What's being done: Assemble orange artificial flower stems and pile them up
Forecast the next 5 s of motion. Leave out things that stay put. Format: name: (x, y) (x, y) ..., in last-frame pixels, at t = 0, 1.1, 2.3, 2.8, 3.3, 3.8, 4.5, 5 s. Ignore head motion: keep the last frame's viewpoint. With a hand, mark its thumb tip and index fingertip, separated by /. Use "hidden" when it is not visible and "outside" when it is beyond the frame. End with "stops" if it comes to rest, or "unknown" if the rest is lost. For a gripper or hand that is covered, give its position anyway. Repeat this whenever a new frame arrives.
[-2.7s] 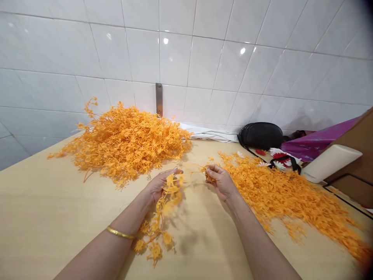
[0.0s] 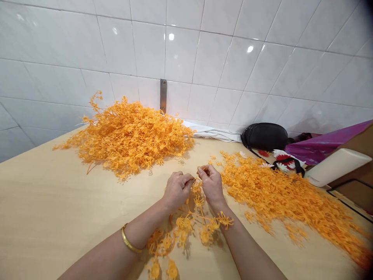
orange artificial flower sprig: (185, 224) (181, 228) (180, 228) (180, 229) (181, 228) (180, 230) (182, 231) (181, 234)
left hand: (193, 180)/(195, 186) (189, 181)/(188, 189) (189, 177)/(185, 183) (188, 178)/(186, 183) (194, 182)/(188, 187) (189, 187)/(188, 188) (185, 172)/(182, 178) (192, 173)/(188, 180)
right hand: (198, 168)/(199, 173) (193, 174)/(196, 182) (191, 177)/(194, 180) (191, 176)/(194, 185) (196, 179)/(197, 178) (196, 184)/(199, 183) (216, 162)/(219, 166) (191, 172)/(195, 182)

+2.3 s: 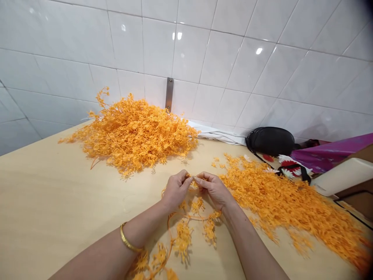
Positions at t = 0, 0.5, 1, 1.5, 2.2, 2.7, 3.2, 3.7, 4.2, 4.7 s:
orange artificial flower sprig: (182, 229) (181, 230) (182, 229) (182, 231) (183, 233) (183, 236) (183, 235) (177, 223) (177, 224) (181, 206)
left hand: (192, 178)/(188, 184) (192, 179)/(189, 184) (198, 184)/(191, 188) (193, 188)/(191, 189) (189, 173)/(185, 179) (197, 174)/(192, 181) (185, 165)/(185, 170) (174, 154)/(183, 158) (173, 193)/(169, 190) (180, 172)/(176, 172)
right hand: (196, 179)/(198, 182) (195, 178)/(198, 186) (200, 181)/(201, 179) (200, 186)/(203, 185) (222, 165)/(224, 169) (195, 173)/(198, 183) unknown

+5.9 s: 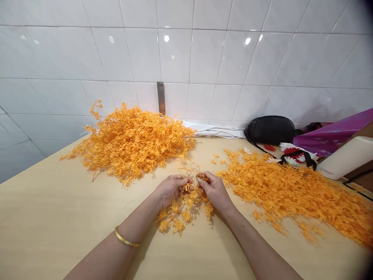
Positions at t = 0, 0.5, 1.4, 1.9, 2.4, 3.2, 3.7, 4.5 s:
orange artificial flower sprig: (185, 205) (179, 203) (178, 204) (178, 201) (179, 203) stops
left hand: (191, 181)/(192, 181) (187, 176)/(188, 178) (190, 177)/(188, 180) (180, 171)/(180, 172) (184, 174)/(185, 176) (190, 171)/(192, 183) (196, 176)/(196, 190) (189, 171)/(192, 183)
right hand: (199, 178)/(198, 178) (242, 163)/(241, 168) (229, 164)/(230, 172) (206, 175)/(205, 175) (186, 183)/(187, 181) (195, 175)/(195, 182) (206, 166)/(206, 177) (225, 164)/(224, 169)

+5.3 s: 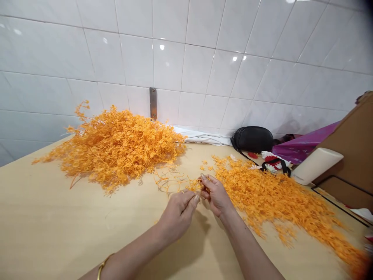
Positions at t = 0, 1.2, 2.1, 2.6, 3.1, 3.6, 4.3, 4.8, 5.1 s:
orange artificial flower sprig: (184, 193) (168, 200) (174, 203) (165, 198) (173, 204) (175, 206) (167, 201) (177, 205) (167, 191)
left hand: (197, 194)/(194, 207) (171, 176)/(174, 180) (182, 182)/(183, 188) (169, 173)/(171, 177) (182, 181)/(183, 186) (183, 182)/(183, 190) (169, 173)/(175, 176) (181, 180)/(184, 184) (171, 172)/(173, 180)
right hand: (202, 175)/(202, 182) (221, 168)/(221, 176) (178, 197)/(183, 210) (184, 195)/(185, 203) (176, 193)/(178, 199) (176, 202)/(184, 218) (179, 194)/(178, 193) unknown

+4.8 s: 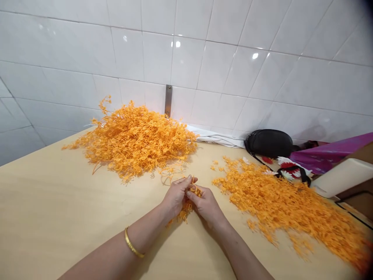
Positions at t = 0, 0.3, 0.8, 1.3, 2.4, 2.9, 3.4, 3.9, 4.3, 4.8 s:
orange artificial flower sprig: (188, 201) (178, 186) (164, 202) (164, 202) (190, 202) (189, 201) (188, 198) (185, 203) (186, 198) (186, 197)
left hand: (193, 177)/(195, 182) (183, 169)/(185, 176) (187, 170)/(186, 177) (163, 179)/(155, 187) (193, 183)/(189, 185) (198, 184)/(193, 186) (192, 179)/(187, 181) (193, 179)/(190, 187) (185, 176)/(186, 178) (188, 180)/(187, 180)

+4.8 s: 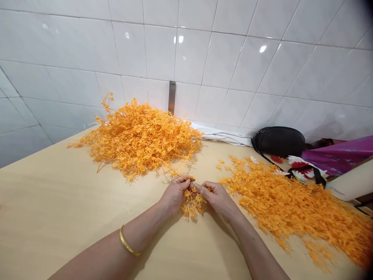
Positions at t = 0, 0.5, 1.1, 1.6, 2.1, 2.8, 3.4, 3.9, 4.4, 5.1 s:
orange artificial flower sprig: (193, 199) (198, 200) (193, 202) (188, 196) (192, 196) (192, 195) (180, 185) (184, 193) (171, 178) (171, 180)
left hand: (194, 180)/(194, 180) (202, 188)/(197, 184) (201, 190)/(199, 188) (200, 184)/(197, 185) (194, 178)/(193, 177) (191, 173)/(192, 178) (184, 165)/(179, 178) (192, 175)/(184, 186) (180, 157)/(176, 173) (183, 157)/(182, 172)
right hand: (196, 187)/(203, 196) (200, 183)/(203, 191) (198, 183)/(199, 192) (203, 174)/(208, 185) (212, 180)/(211, 175) (195, 190)/(200, 198) (200, 206)/(206, 217) (227, 173)/(237, 173) (187, 199)/(186, 194) (139, 213)/(137, 194)

